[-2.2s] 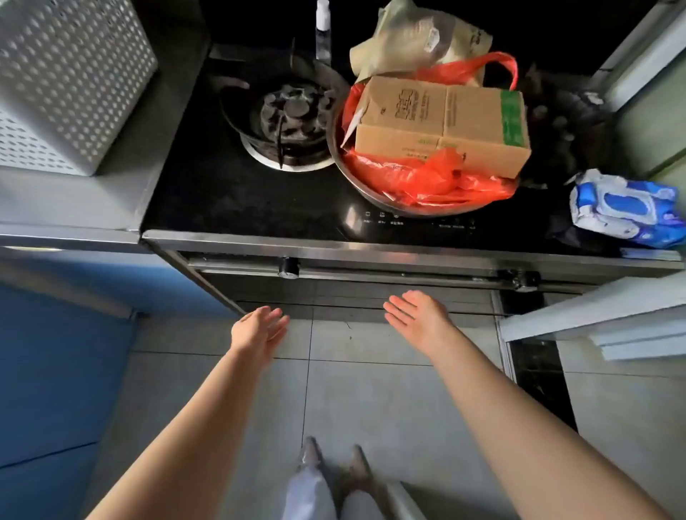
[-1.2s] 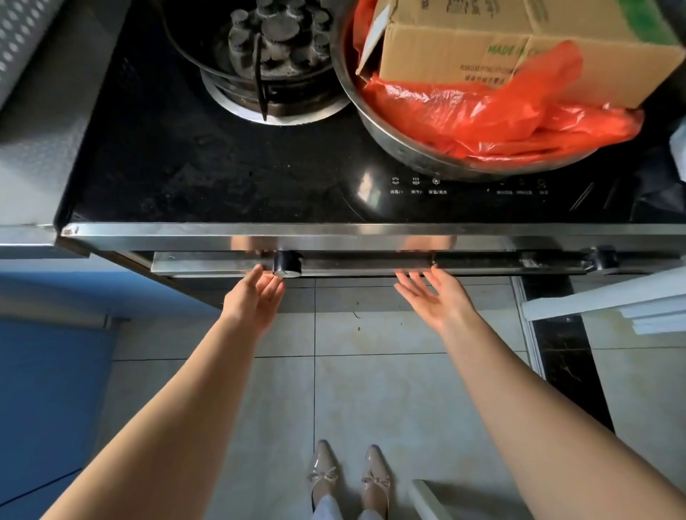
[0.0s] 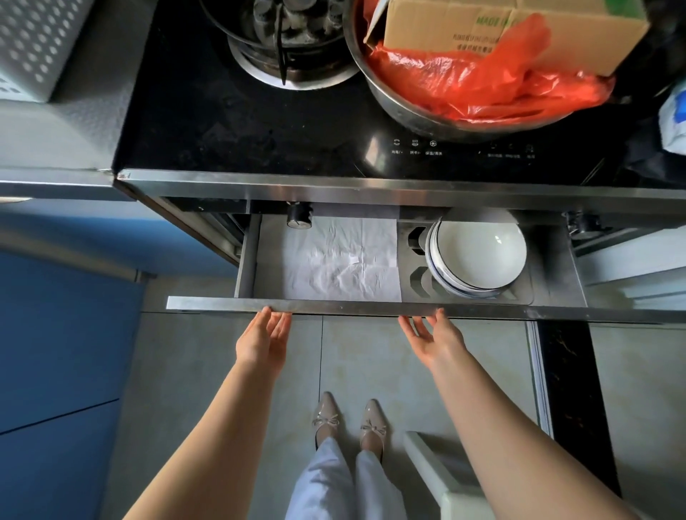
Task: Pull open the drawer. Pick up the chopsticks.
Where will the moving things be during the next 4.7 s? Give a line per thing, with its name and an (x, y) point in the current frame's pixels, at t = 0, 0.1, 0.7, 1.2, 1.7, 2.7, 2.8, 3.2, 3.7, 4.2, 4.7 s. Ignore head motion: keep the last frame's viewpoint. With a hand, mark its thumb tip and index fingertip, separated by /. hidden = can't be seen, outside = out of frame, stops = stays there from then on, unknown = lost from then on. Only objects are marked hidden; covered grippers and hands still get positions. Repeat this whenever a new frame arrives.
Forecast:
stainless steel drawer: (405, 270) (407, 273) (407, 272) (407, 264) (390, 254) stops
left hand: (274, 310)/(276, 310) (273, 315)/(275, 315) (272, 314)/(274, 312) (276, 295)/(277, 296) (254, 332)/(266, 331) outside outside outside unknown
right hand: (436, 305)/(420, 310) (437, 310)/(420, 314) (436, 309)/(426, 309) (434, 291)/(423, 293) (447, 304)/(428, 311) outside outside outside unknown

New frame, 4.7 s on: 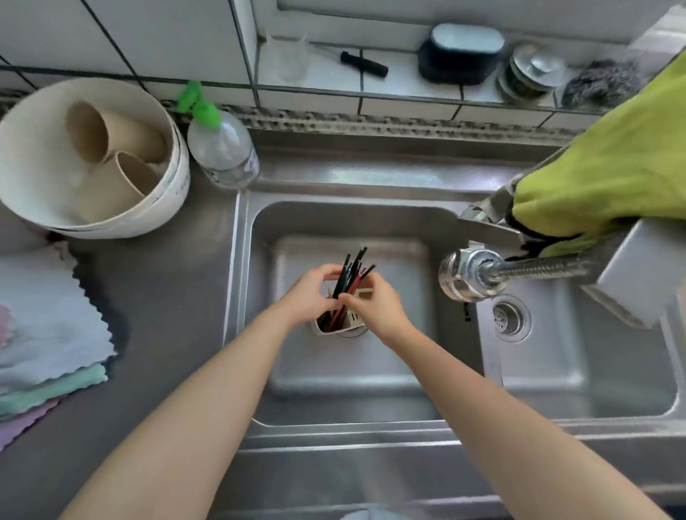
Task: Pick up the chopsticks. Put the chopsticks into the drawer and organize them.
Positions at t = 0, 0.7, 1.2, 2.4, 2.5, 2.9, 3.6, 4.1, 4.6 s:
bunch of mostly black chopsticks: (340, 284) (322, 291) (319, 289) (408, 360) (443, 391) outside outside outside outside
bunch of red and green chopsticks: (352, 292) (349, 308) (350, 309) (496, 406) (538, 447) outside outside outside outside
left hand: (339, 305)/(345, 272) (337, 308)/(334, 302) (331, 277)/(331, 300) (415, 315)/(411, 362) (448, 343)/(443, 392) outside outside outside outside
right hand: (342, 297)/(351, 281) (339, 304)/(347, 300) (349, 286)/(330, 304) (525, 376)/(502, 413) (579, 419)/(554, 463) outside outside outside outside

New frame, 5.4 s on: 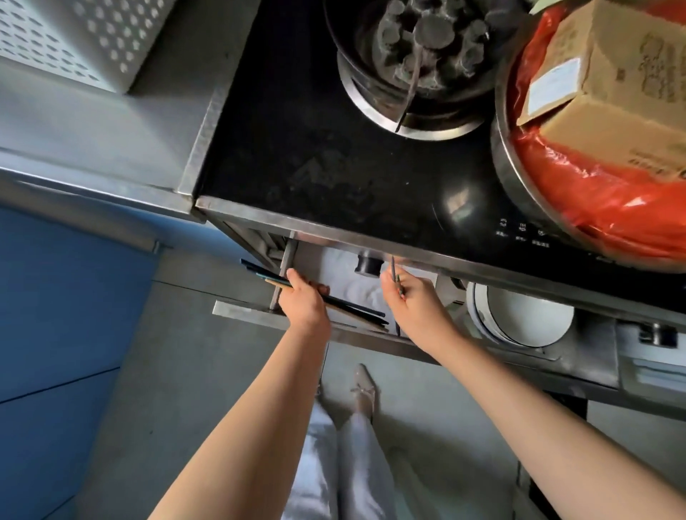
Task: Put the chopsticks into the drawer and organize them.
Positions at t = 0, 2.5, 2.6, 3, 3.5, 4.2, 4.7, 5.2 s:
bunch of mostly black chopsticks: (316, 296) hidden (340, 332) (324, 335) stops
bunch of red and green chopsticks: (398, 283) (378, 308) (374, 306) (361, 312) (332, 311) stops
right hand: (384, 271)/(394, 297) (343, 297)/(356, 305) (341, 297)/(353, 305) (326, 304)/(335, 310) (319, 309)/(313, 299) (353, 335)/(332, 316) (362, 320)/(333, 310) (363, 327)/(329, 328)

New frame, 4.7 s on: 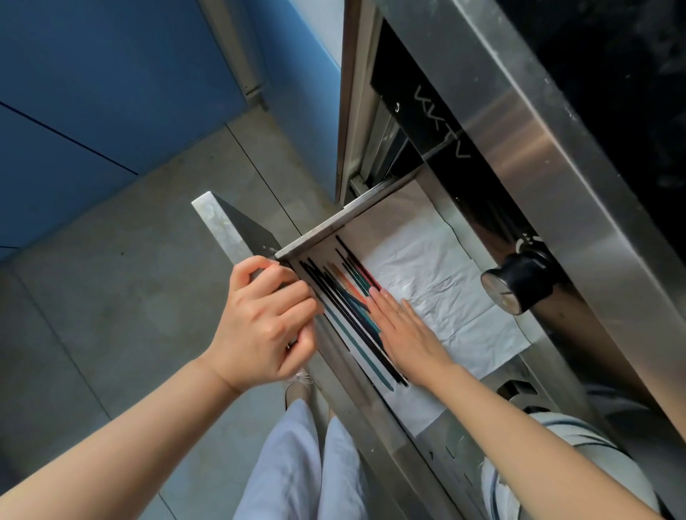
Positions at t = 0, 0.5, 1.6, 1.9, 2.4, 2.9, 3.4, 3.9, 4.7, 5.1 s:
bunch of mostly black chopsticks: (352, 319) (354, 319) (345, 309) (338, 301) stops
right hand: (390, 330)/(371, 293) (384, 338)/(350, 307) (358, 349)/(362, 300) (351, 348)/(348, 304) (355, 341)/(339, 309) (352, 333)/(352, 294) (362, 347)/(360, 309) (350, 338)/(350, 298) (333, 304)/(340, 265) (350, 332)/(355, 291)

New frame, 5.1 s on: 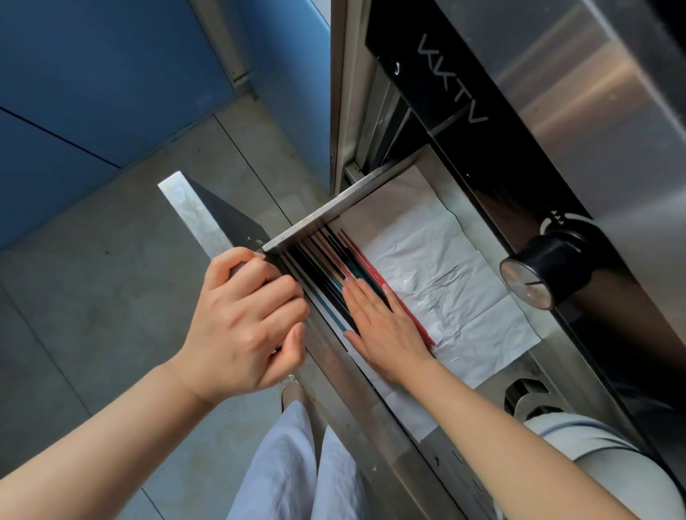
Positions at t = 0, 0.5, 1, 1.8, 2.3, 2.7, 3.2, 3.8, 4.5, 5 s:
bunch of mostly black chopsticks: (334, 302) (337, 303) (337, 306) (338, 304) (346, 316) (346, 316) (339, 308) (337, 307) (336, 307) (346, 314)
right hand: (347, 331)/(352, 287) (347, 329)/(348, 283) (349, 320)/(362, 275) (364, 335)/(366, 293) (378, 304)/(380, 275) (377, 290)/(381, 289) (345, 331)/(349, 331) (350, 317)/(348, 322) (339, 324)/(347, 326) (367, 314)/(373, 318)

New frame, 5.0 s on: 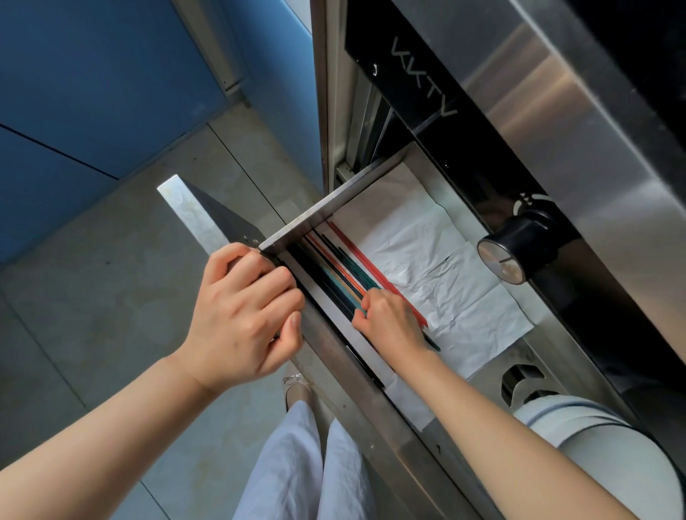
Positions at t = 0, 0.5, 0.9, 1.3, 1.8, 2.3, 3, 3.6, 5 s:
right hand: (363, 307)/(369, 310) (396, 285)/(402, 287) (353, 320)/(358, 321) (348, 320)/(356, 319) (342, 316)/(343, 316) (332, 316)/(339, 316) (350, 314)/(350, 311) (346, 306)/(353, 303) (429, 338)/(424, 330)

